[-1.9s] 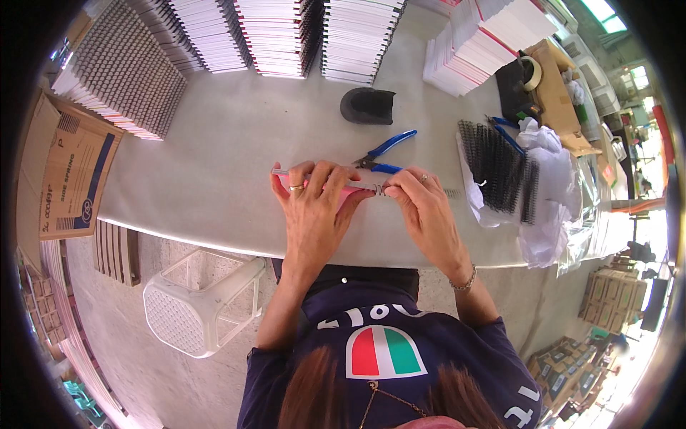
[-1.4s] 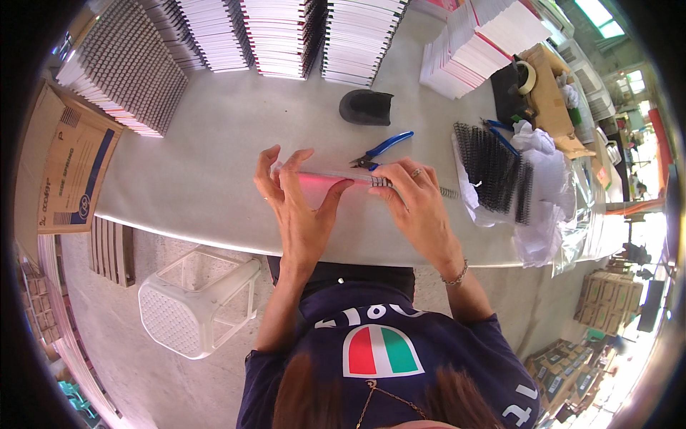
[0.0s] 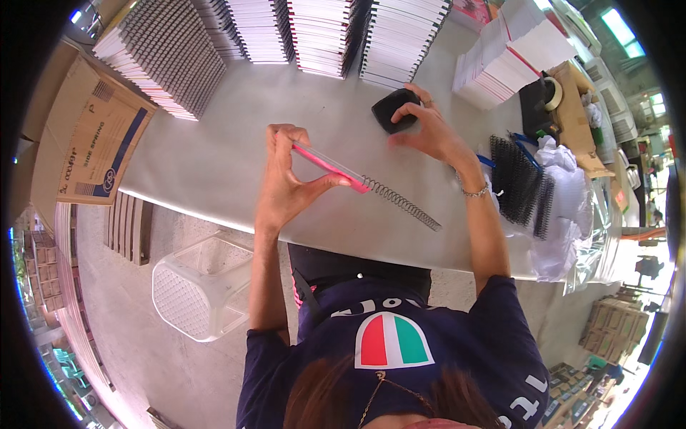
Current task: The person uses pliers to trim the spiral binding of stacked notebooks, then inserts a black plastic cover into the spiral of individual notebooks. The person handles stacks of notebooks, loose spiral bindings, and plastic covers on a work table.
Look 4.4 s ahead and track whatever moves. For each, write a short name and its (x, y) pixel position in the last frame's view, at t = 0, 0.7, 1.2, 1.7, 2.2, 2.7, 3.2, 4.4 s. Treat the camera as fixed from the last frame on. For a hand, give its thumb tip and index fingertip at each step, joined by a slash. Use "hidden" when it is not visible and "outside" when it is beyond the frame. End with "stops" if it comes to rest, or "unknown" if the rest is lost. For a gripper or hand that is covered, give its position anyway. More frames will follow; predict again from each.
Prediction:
small pink notebook: (330, 168) (340, 170) (339, 168) (343, 165) (345, 163) (352, 163) (354, 165) (363, 181)
black spiral coil: (402, 203) (404, 196) (406, 191) (416, 196) (420, 176) (422, 182) (415, 179) (396, 194)
curved black plastic piece: (396, 110) (419, 190) (393, 161) (388, 151) (388, 141) (418, 140) (389, 152) (388, 160)
left hand: (347, 184)/(309, 145) (359, 182)/(314, 139) (356, 180)/(312, 137) (337, 165)/(318, 142) (327, 158)/(317, 143) (332, 153)/(325, 140) (331, 152)/(327, 138) (341, 168)/(339, 152)
right hand: (392, 141)/(397, 119) (439, 198)/(408, 174) (391, 174)/(383, 163) (389, 155)/(394, 159) (387, 147)/(396, 148) (413, 136)/(408, 150) (403, 142)/(404, 147) (370, 131)/(387, 150)

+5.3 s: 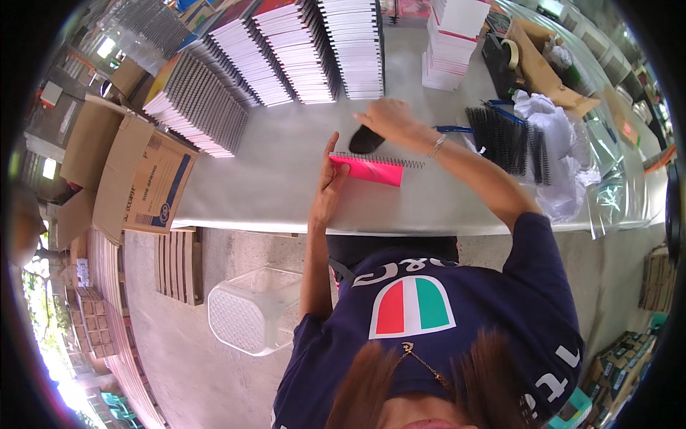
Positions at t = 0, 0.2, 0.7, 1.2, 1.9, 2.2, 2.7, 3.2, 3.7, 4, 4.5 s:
small pink notebook: (368, 171) (370, 171) (375, 156) (384, 159) (386, 162) (387, 166) (388, 161) (344, 162) (279, 175) (285, 172) (285, 172)
black spiral coil: (381, 160) (376, 158) (381, 144) (387, 149) (387, 153) (390, 156) (388, 150) (330, 152) (264, 169) (270, 169) (270, 169)
curved black plastic piece: (367, 138) (374, 144) (376, 110) stops
blue-handled pliers: (448, 131) (448, 131) (448, 131) (450, 118) (360, 187) (361, 190) (376, 194) (428, 169) (450, 148) stops
small pink notebook: hidden hidden hidden hidden hidden hidden hidden hidden outside outside (402, 154)
left hand: (349, 165)/(336, 137) (351, 162)/(339, 132) (355, 159)/(355, 147) (360, 159)/(357, 155) (355, 174)/(361, 159) (355, 179)/(360, 164) (359, 180)/(361, 162) (315, 174)/(312, 166) (265, 184)/(250, 187) (280, 165)/(258, 163) (372, 153)/(389, 137)
right hand: (353, 121)/(376, 130) (348, 128)/(371, 130) (400, 116)/(397, 100) (450, 127)/(452, 107) (361, 198)/(363, 176) (363, 200)/(364, 177) (371, 203)/(373, 181) (411, 171)/(411, 162) outside/(481, 2) outside (450, 152)/(446, 135)

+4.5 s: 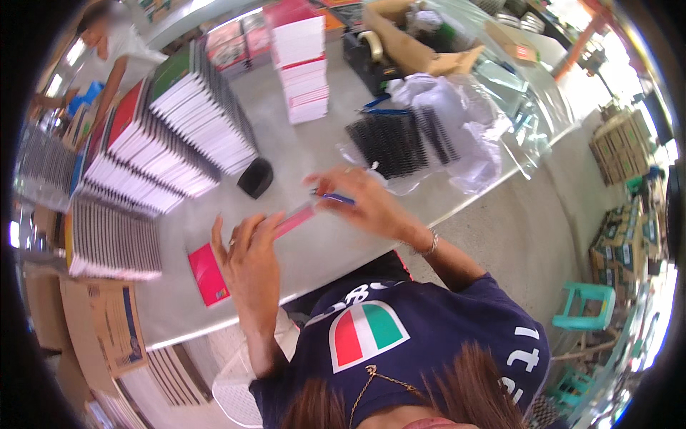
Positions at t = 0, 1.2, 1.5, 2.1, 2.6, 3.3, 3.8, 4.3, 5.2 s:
curved black plastic piece: (255, 178) (255, 178) (255, 178) (255, 178) (255, 178) (255, 178) (281, 228) (285, 236) (275, 230)
small pink notebook: (289, 222) (262, 254) (267, 247) (264, 246) (267, 235) (266, 251) stops
black spiral coil: hidden hidden (307, 213) (308, 217) (303, 205) (318, 243) (327, 235) (329, 237) (314, 248)
left hand: (262, 238)/(270, 214) (281, 237)/(258, 242) (293, 235)/(272, 233) (290, 230)/(272, 232) (276, 230)/(262, 220) (283, 251)/(242, 244) (287, 251)/(245, 245) (290, 252)/(245, 244) (294, 255)/(230, 235)
right hand: (335, 193)/(323, 180) (373, 138)/(364, 131) (302, 220)/(296, 213) (298, 224)/(293, 221) (292, 212)/(289, 206) (268, 194)/(263, 173) (317, 237)/(303, 224) (311, 240)/(307, 228) (306, 239)/(309, 229)

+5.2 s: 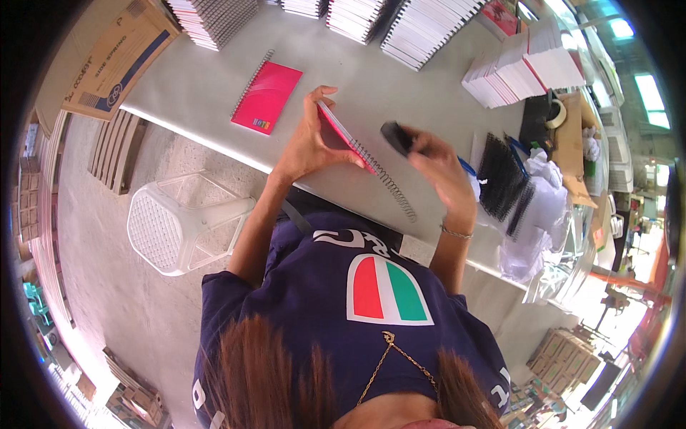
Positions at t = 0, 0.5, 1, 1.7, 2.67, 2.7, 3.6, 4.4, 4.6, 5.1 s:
curved black plastic piece: (399, 138) (396, 116) (389, 153) (380, 148) (360, 157) (363, 144) (385, 111) stops
blue-handled pliers: (465, 166) (465, 166) (465, 166) (465, 166) (465, 166) (465, 166) (443, 160) (365, 173) (362, 173) (382, 195)
small pink notebook: (345, 138) (358, 130) (357, 151) (358, 155) (335, 139) (332, 135) (374, 137) (383, 140) stops
black spiral coil: (386, 180) (377, 113) (396, 186) (385, 187) (387, 202) (382, 193) (389, 130) (392, 128) stops
left hand: (364, 166)/(330, 88) (361, 156)/(334, 94) (344, 144)/(348, 123) (334, 145)/(343, 125) (330, 150)/(349, 117) (330, 150)/(350, 117) (349, 128)/(346, 117) (353, 139)/(351, 130) (350, 141)/(349, 133) (345, 145)/(352, 132)
right hand: (408, 173)/(411, 167) (397, 151)/(403, 145) (399, 167)/(406, 157) (381, 164)/(389, 148) (365, 179)/(380, 158) (364, 182)/(378, 161) (433, 164)/(450, 147) (356, 178)/(369, 151) (352, 178)/(365, 151) (379, 169)/(360, 167)

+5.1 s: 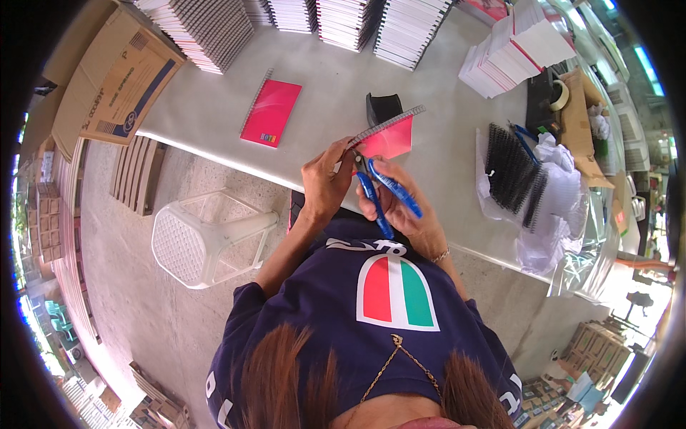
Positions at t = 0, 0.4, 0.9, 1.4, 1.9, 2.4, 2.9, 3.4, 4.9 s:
blue-handled pliers: (383, 193) (438, 176) (447, 179) stops
small pink notebook: (385, 138) (323, 123) (274, 113) (271, 108) stops
black spiral coil: (386, 124) (329, 103) (292, 122) (289, 117) stops
small pink notebook: hidden hidden hidden hidden (544, 18) (549, 24) (445, 89) (359, 154) (362, 159)
black spiral coil: hidden hidden hidden hidden hidden hidden hidden (529, 206) (438, 169)
left hand: (348, 150)/(353, 137) (289, 111)/(301, 89) (273, 111)/(290, 85) (255, 144)/(267, 113) (247, 141)/(257, 107) (324, 134)/(331, 90) (429, 108)/(442, 57) (350, 153)/(362, 143) (393, 171)/(374, 153)
right hand: (379, 169)/(362, 169) (432, 171)/(436, 154) (524, 147)/(522, 137) (604, 85)/(598, 75) (586, 39)/(579, 43) (554, 26)/(550, 24) (478, 113)/(481, 85) (531, 215)/(534, 217) (412, 172)/(418, 164)

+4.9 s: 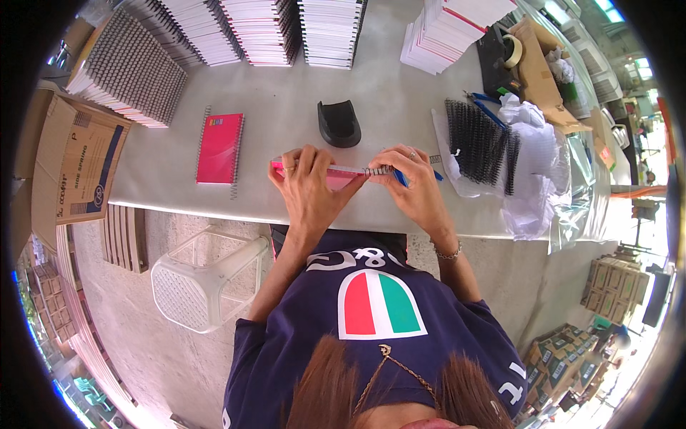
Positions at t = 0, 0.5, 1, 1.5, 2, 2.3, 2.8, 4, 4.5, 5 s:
curved black plastic piece: (339, 123) (339, 123) (339, 123) (367, 145) (363, 147) (361, 134) stops
small pink notebook: (322, 175) (320, 169) (320, 167) (309, 158) (309, 157) (312, 157) (316, 158) stops
black spiral coil: (399, 166) (393, 164) (381, 176) (375, 183) (374, 177) (379, 176) (375, 160) (378, 158) (366, 155) (365, 155)
left hand: (355, 178)/(330, 166) (343, 172)/(328, 154) (339, 175)/(306, 150) (333, 178)/(291, 143) (333, 175)/(290, 140) (335, 174)/(292, 140) (339, 164)/(294, 143) (338, 165)/(297, 142) (341, 167)/(297, 145) (338, 166)/(301, 139)
right hand: (372, 176)/(376, 166) (371, 166)/(372, 160) (362, 177)/(360, 164) (381, 173)/(363, 151) (376, 164)/(366, 151) (366, 160)/(365, 134) (360, 160)/(364, 152) (363, 163)/(370, 153) (354, 162)/(358, 151) (342, 164)/(350, 151)

